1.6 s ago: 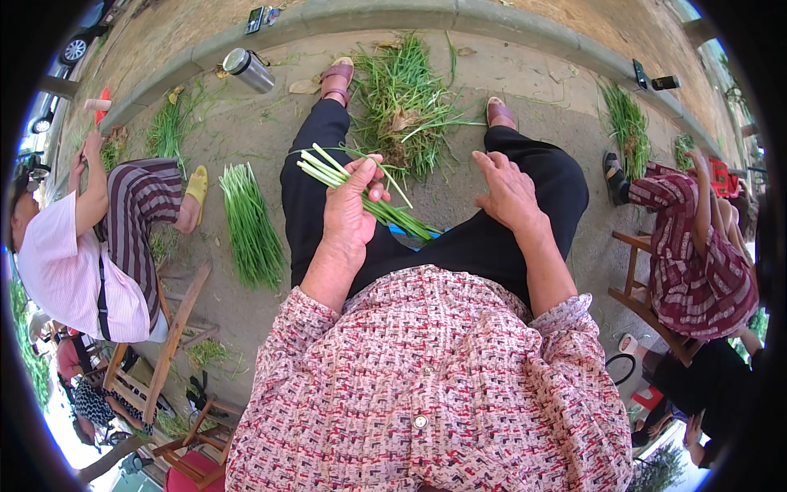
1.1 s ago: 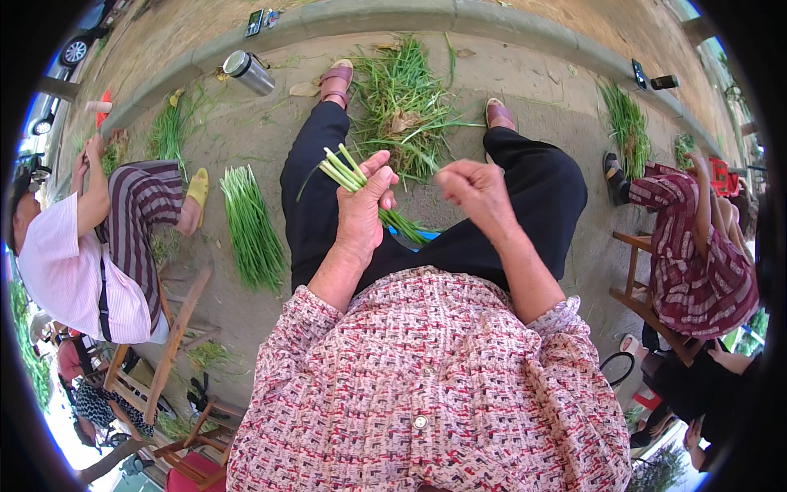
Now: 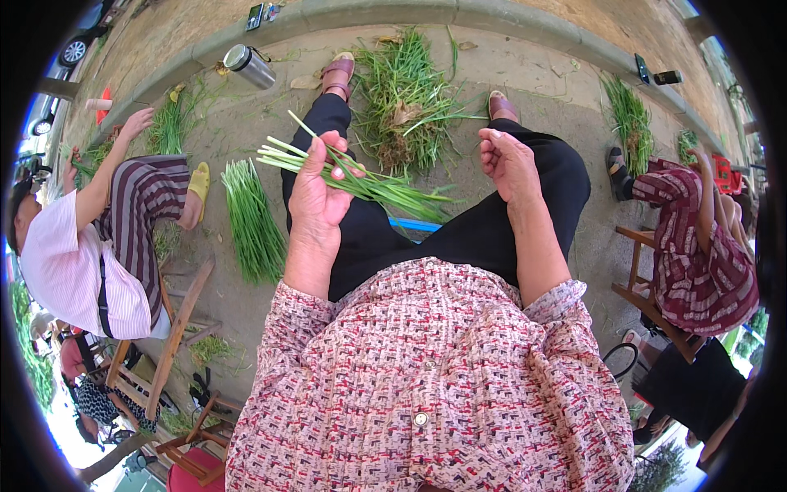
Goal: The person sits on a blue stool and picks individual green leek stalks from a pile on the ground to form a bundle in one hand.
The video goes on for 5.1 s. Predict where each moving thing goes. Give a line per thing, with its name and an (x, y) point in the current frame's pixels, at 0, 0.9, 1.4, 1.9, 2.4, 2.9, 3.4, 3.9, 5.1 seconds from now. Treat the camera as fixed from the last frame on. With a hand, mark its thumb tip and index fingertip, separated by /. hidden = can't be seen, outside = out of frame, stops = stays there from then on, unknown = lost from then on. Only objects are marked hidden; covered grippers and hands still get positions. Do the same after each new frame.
bundle of trimmed green leeks: (347, 180) (343, 180) (388, 191) (393, 194) (376, 198) (356, 194) (365, 185) stops
single green leek stalk: (434, 118) (434, 118) (434, 118) (434, 118) (434, 118) (434, 118) hidden hidden (427, 96)
left hand: (315, 141)/(332, 137) (298, 144)/(322, 143) (414, 185)/(420, 174) (427, 194)/(426, 178) (388, 177)/(396, 194) (362, 166)/(375, 167) (384, 171)/(394, 165) (386, 172)/(397, 169) (386, 172)/(395, 174)
right hand: (492, 133)/(482, 134) (435, 162)/(425, 148) (403, 163)/(399, 163) (401, 169)/(403, 165) (490, 98)/(482, 95) (443, 127)/(439, 120) (432, 152)/(432, 142) (433, 155)/(433, 149) (436, 114)/(439, 110)

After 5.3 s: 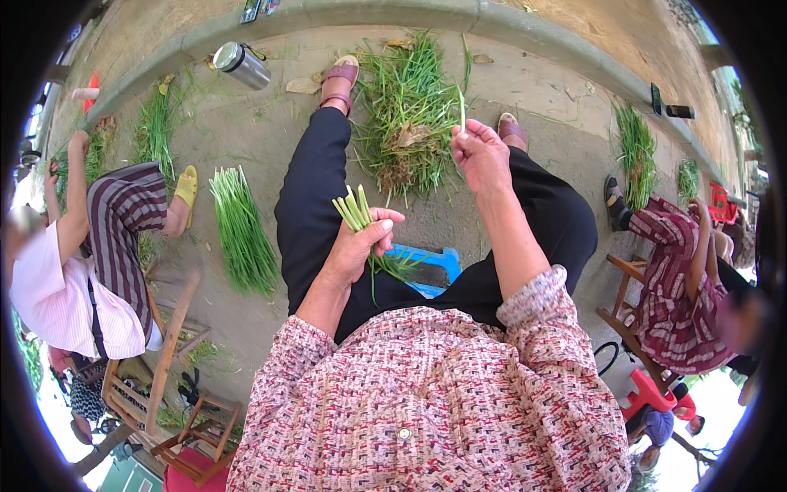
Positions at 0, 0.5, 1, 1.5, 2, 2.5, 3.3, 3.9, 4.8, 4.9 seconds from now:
bundle of trimmed green leeks: (369, 232) (378, 238) (368, 244) (389, 253) (388, 251) (386, 249) (387, 249) (378, 246) (370, 240) (370, 241)
single green leek stalk: (460, 125) (431, 207) (407, 223) (490, 226) (510, 242) (504, 245) (511, 258) (431, 238) (418, 259) (417, 262)
left hand: (392, 221)/(398, 220) (406, 224)/(412, 215) (394, 234)/(398, 232) (418, 258)/(412, 260) (415, 257)/(415, 255) (413, 256)/(412, 254) (412, 256)/(406, 256) (406, 241)/(407, 242) (395, 227)/(402, 219) (395, 229)/(403, 221)
right hand: (458, 132)/(465, 123) (422, 241)/(424, 227) (404, 254)/(402, 231) (454, 209)/(437, 200) (488, 200)/(471, 189) (512, 178)/(498, 168) (566, 150)/(551, 143) (465, 209)/(457, 179) (413, 241)/(422, 254) (410, 243)/(418, 255)

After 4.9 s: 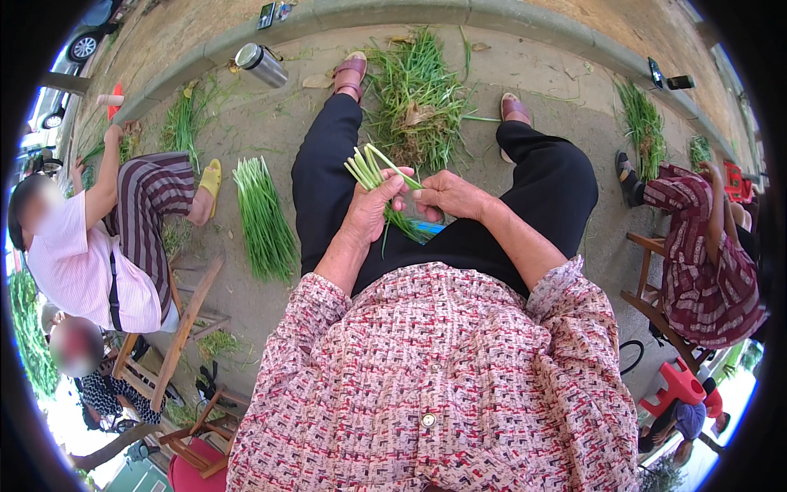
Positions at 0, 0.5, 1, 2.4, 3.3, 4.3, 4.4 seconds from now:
bundle of trimmed green leeks: (378, 192) (383, 193) (378, 193) (367, 179) stops
left hand: (399, 177)/(408, 174) (401, 182)/(407, 184) (377, 168)/(386, 180) (377, 158)/(384, 161) (388, 166)/(395, 173) stops
right hand: (416, 195)/(426, 209) (407, 204)/(415, 214) (421, 214)/(431, 213) (489, 153)/(485, 144) (421, 146)/(413, 126) (422, 138)/(434, 127) (418, 137)/(430, 124)

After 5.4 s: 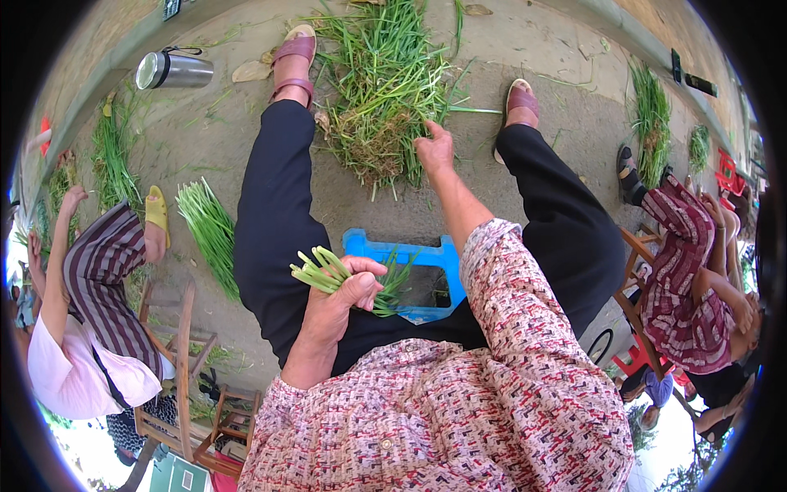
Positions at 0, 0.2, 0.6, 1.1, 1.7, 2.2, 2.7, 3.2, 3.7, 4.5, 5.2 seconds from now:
bundle of trimmed green leeks: (344, 283) (345, 285) (352, 281) (359, 279) (362, 276) (368, 266) (380, 272) (376, 270) (370, 268) (364, 272) (360, 273)
single green leek stalk: (460, 108) (460, 108) (460, 108) (464, 110) (429, 136) (440, 202) (439, 212) (469, 201) (488, 211) (485, 206) (480, 200)
left hand: (369, 275)/(378, 270) (370, 275)/(380, 271) (375, 273)/(382, 271) (380, 272)/(389, 272) (389, 265)/(393, 261) (397, 257)/(399, 244) (413, 272)/(411, 261) (406, 271)/(406, 264) (398, 268)/(394, 257) (392, 271)/(389, 264) (384, 268)/(380, 261)
right hand: (413, 141)/(422, 119) (392, 128)/(404, 102) (420, 124)/(414, 110) (453, 136)/(450, 126) (431, 138)/(431, 123) (434, 213)/(434, 187) (423, 256)/(432, 240) (467, 231)/(451, 196) (586, 165)/(569, 136) (600, 130)/(590, 115) (603, 133)/(600, 119)

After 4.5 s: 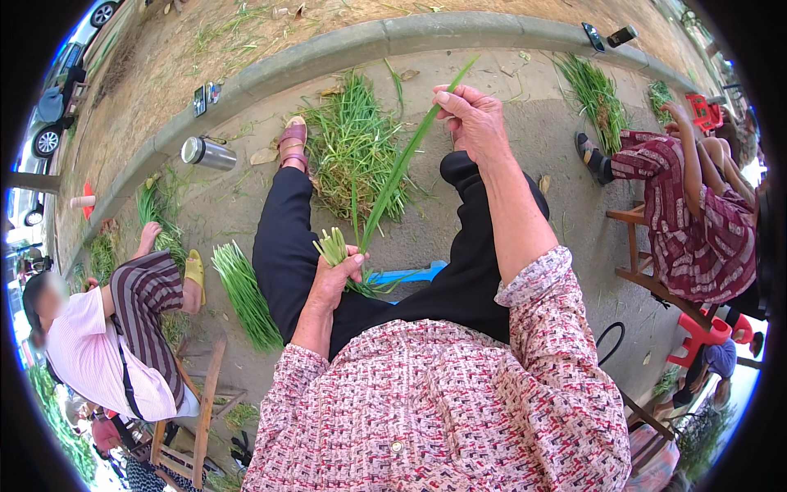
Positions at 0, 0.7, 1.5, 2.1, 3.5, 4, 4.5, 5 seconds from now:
single green leek stalk: (396, 176) (391, 173) (379, 188) (383, 213) (402, 216) (394, 208) (395, 202) (388, 218)
right hand: (443, 94)/(437, 91) (451, 95)/(446, 89) (467, 89)/(463, 84) (450, 116)/(443, 93) (428, 107)/(419, 109) (447, 109)/(438, 109) (464, 114)/(453, 108) (459, 103)/(450, 94)

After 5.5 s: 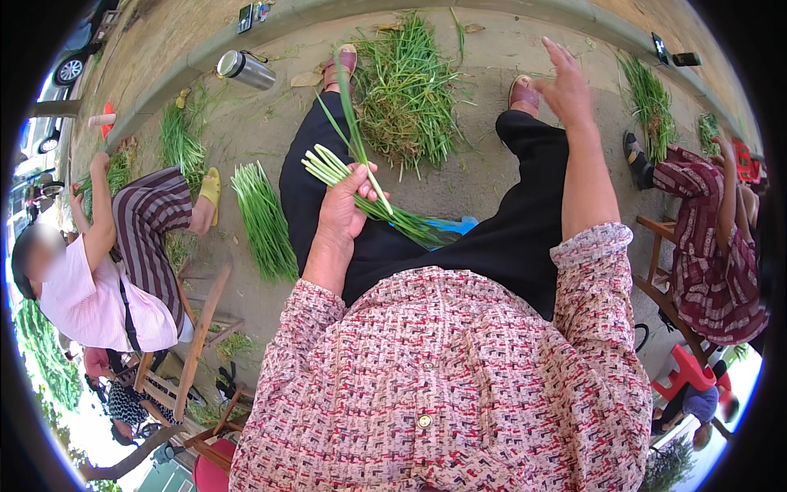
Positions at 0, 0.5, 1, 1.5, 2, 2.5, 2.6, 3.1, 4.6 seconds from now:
bundle of trimmed green leeks: (365, 197) (374, 193) (377, 193) (388, 190) (388, 184) (356, 158) (358, 158) (374, 157) (405, 198)
single green leek stalk: (353, 129) (375, 139) (411, 181) (410, 197) hidden hidden hidden hidden hidden
left hand: (365, 166)/(374, 168) (378, 160)/(384, 164) (397, 176)/(401, 183) (416, 191)/(412, 177) (410, 174)/(410, 176) (350, 129)/(360, 144) (354, 129)/(363, 143) (386, 150)/(372, 129) (438, 188)/(423, 186)
right hand: (536, 74)/(542, 43) (418, 187)/(392, 161) (408, 166)/(418, 161) (403, 183)/(410, 181) (399, 173)/(400, 172) (388, 184)/(395, 152) (387, 198)/(396, 157) (385, 186)/(390, 178) (393, 156)/(378, 125)

